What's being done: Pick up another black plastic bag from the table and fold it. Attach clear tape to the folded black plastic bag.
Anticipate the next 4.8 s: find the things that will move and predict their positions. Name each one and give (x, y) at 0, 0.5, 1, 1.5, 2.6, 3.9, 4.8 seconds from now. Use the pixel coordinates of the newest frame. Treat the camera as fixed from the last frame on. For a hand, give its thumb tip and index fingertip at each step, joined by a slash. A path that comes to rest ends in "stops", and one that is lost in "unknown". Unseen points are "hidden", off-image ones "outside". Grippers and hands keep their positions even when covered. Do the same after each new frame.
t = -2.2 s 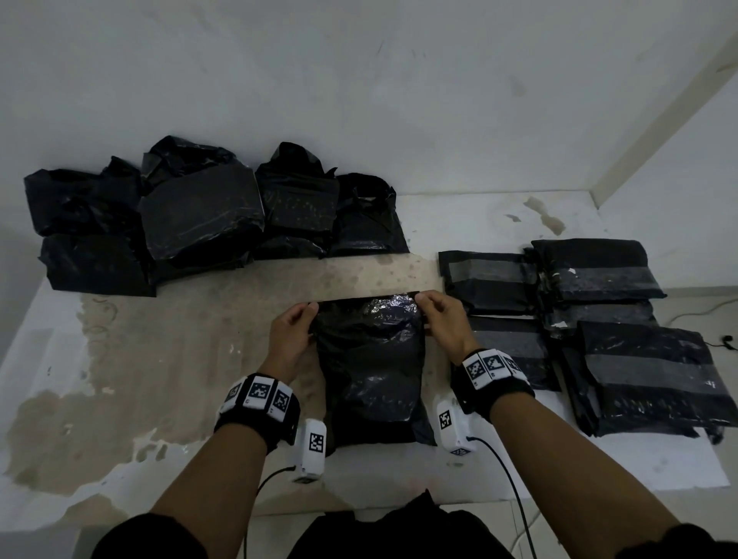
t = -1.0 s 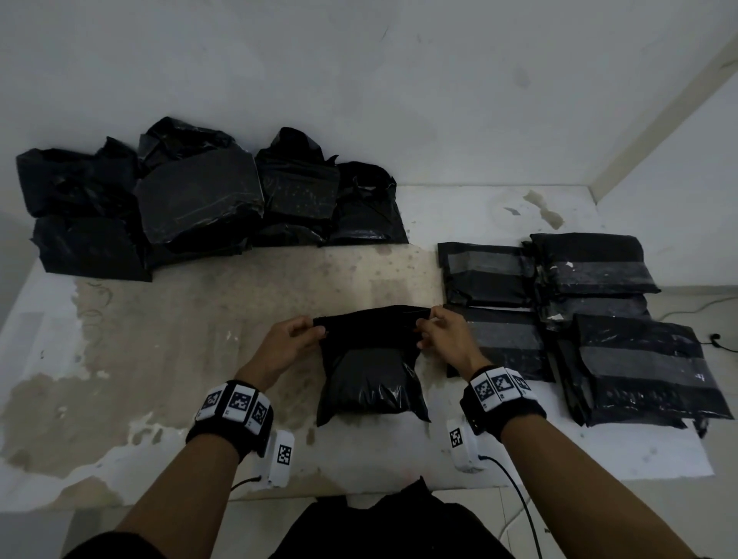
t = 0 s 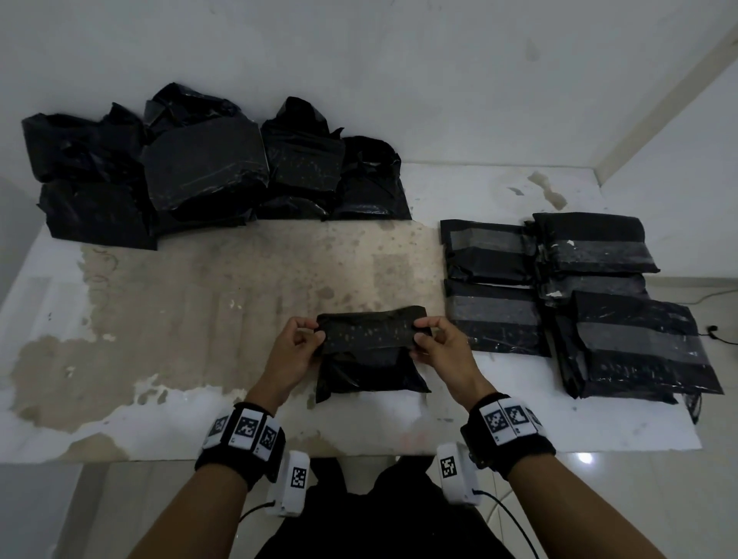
clear tape strip: hidden hidden hidden hidden hidden (311, 338) (367, 328)
left hand: (322, 332)/(318, 330) (369, 353)/(369, 322) (371, 366)/(365, 333) (351, 365)/(331, 329) (291, 299)/(287, 283) (297, 301)/(294, 304) (304, 323)/(306, 332)
right hand: (418, 337)/(414, 328) (417, 341)/(412, 331) (375, 363)/(380, 330) (374, 370)/(394, 329) (374, 372)/(382, 331) (337, 366)/(337, 323) (413, 332)/(407, 345)

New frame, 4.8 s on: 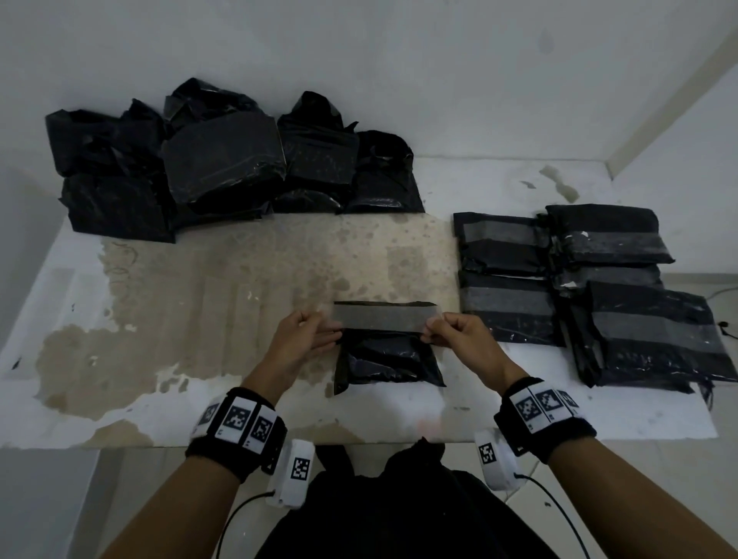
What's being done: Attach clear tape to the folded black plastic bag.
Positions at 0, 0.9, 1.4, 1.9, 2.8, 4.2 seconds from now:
clear tape strip: (384, 317) (387, 333) (388, 336) (391, 334) (388, 338) (383, 335)
left hand: (322, 313)/(324, 322) (332, 333)/(333, 337) (336, 340)/(336, 346) (338, 330)/(327, 318) (388, 373)/(379, 333) (368, 361)/(348, 326)
right hand: (429, 322)/(423, 334) (437, 332)/(429, 348) (434, 336)/(430, 356) (452, 332)/(454, 352) (411, 363)/(424, 334) (389, 373)/(402, 330)

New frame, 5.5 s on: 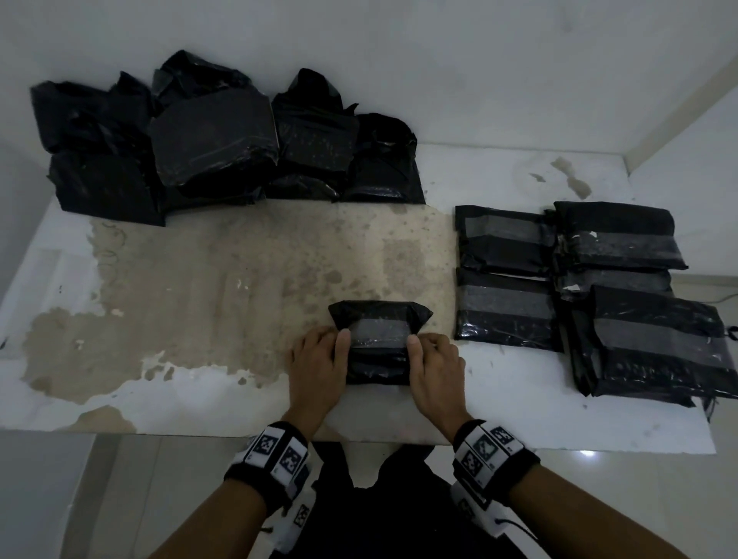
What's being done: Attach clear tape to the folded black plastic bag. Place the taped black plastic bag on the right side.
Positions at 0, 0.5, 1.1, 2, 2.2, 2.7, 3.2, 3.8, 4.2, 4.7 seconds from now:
small puffy black plastic bag: (378, 341) (393, 336) (412, 337) (530, 390) (535, 393) (536, 390) (550, 368) stops
clear tape strip: (378, 333) (396, 330) (413, 331) (535, 377) (535, 380) (521, 375) (548, 378) hidden hidden hidden
flat black plastic bag: (315, 137) (315, 137) (315, 137) (315, 137) (315, 137) (315, 137) (315, 137) (315, 137) (317, 131) (349, 165)
left hand: (343, 334)/(345, 340) (385, 318)/(372, 306) (376, 318)/(389, 309) (409, 365)/(406, 326) (405, 368)/(405, 326) (397, 363)/(402, 330) (302, 313)/(302, 292) (284, 297)/(275, 268) (287, 300)/(277, 272) (285, 300)/(277, 274)
right hand: (413, 341)/(408, 347) (408, 320)/(414, 329) (449, 337)/(451, 323) (556, 372)/(563, 377) (538, 391)/(583, 379) (493, 380)/(527, 346) (466, 379)/(490, 340) (330, 175)/(359, 147) (314, 135)/(372, 138) (357, 173)/(379, 175)

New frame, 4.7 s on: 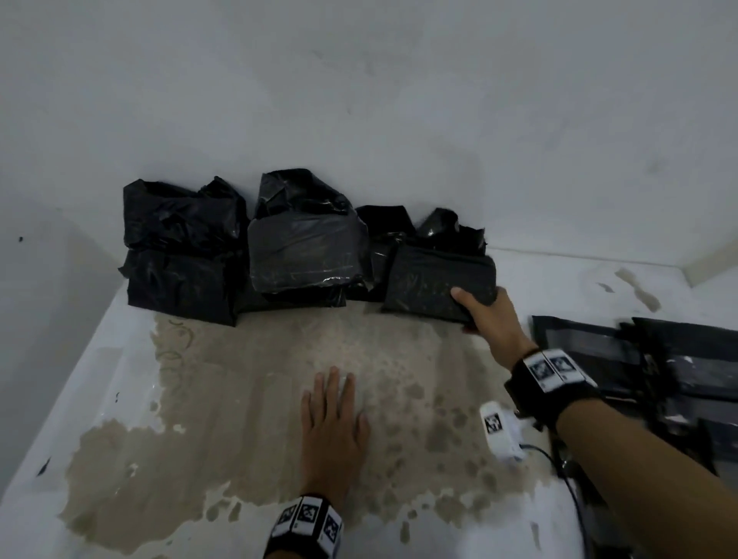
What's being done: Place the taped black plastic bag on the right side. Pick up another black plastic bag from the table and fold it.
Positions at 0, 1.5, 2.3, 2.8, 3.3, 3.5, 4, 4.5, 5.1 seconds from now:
flat black plastic bag: (441, 279) (453, 457) (460, 459) (462, 452) (464, 451) (458, 444) (459, 440) (459, 437) (466, 450)
left hand: (363, 416)/(350, 382) (419, 406)/(414, 417) (418, 388)/(416, 410) (421, 373)/(425, 387) (411, 361)/(410, 392) (422, 395)/(418, 389) (410, 377)/(411, 387) (408, 372)/(410, 385) (398, 381)/(411, 400)
right hand: (451, 289)/(465, 287) (472, 421)/(492, 427) (494, 406)/(497, 402) (500, 385)/(505, 404) (515, 373)/(516, 401) (518, 369)/(509, 391) (496, 388)/(501, 395) (514, 384)/(503, 383) (545, 392)/(512, 413)

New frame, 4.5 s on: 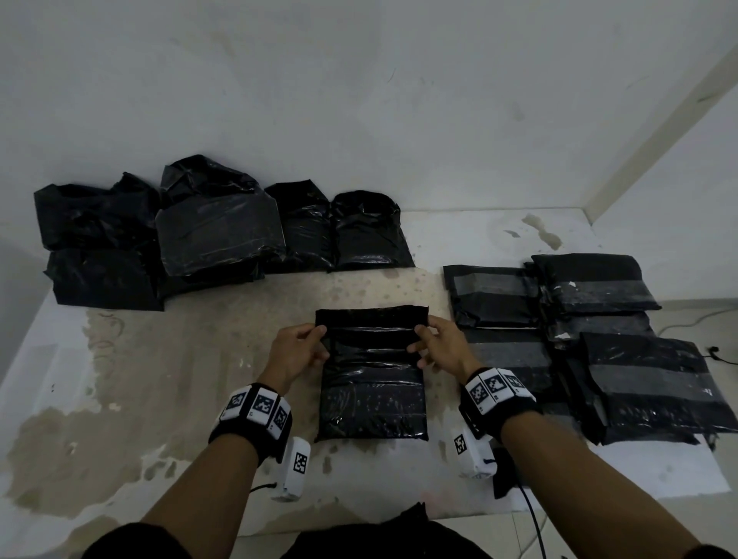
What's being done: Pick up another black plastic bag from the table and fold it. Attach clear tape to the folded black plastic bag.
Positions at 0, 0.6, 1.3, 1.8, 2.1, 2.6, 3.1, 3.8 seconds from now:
left hand: (322, 328)/(327, 339) (312, 337)/(324, 351) (322, 378)/(312, 374) (368, 407)/(365, 374) (359, 407)/(340, 372) (348, 411)/(321, 374) (302, 380)/(300, 373) (275, 355)/(273, 351)
right hand: (419, 325)/(413, 327) (441, 327)/(414, 349) (424, 376)/(420, 367) (372, 406)/(370, 371) (382, 414)/(399, 374) (413, 407)/(424, 376) (367, 428)/(369, 388) (366, 428)/(368, 389)

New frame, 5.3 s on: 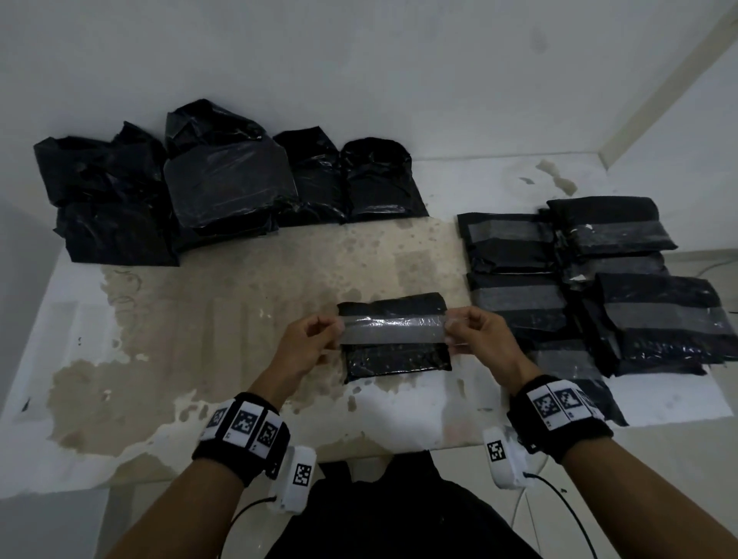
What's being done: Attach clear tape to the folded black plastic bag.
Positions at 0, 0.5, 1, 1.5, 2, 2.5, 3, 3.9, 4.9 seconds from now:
flat black plastic bag: (394, 338) (394, 338) (394, 338) (394, 338) (394, 338) (393, 334) (391, 334) (394, 316) (432, 266)
clear tape strip: (393, 330) (395, 332) (394, 338) (394, 338) (396, 336) (394, 335) (392, 337) (395, 316) (435, 269)
left hand: (341, 323)/(341, 324) (339, 337)/(339, 340) (338, 337)/(342, 341) (341, 348)/(342, 338) (325, 346)/(325, 335) (389, 377)/(382, 341) (375, 364)/(350, 334) (347, 322)/(349, 315) (406, 261)/(390, 268)
right hand: (448, 325)/(444, 320) (455, 319)/(447, 315) (453, 329)/(445, 325) (446, 330)/(446, 317) (465, 343)/(466, 320) (397, 382)/(405, 342) (420, 357)/(435, 326) (438, 324)/(441, 300) (473, 262)/(470, 273)

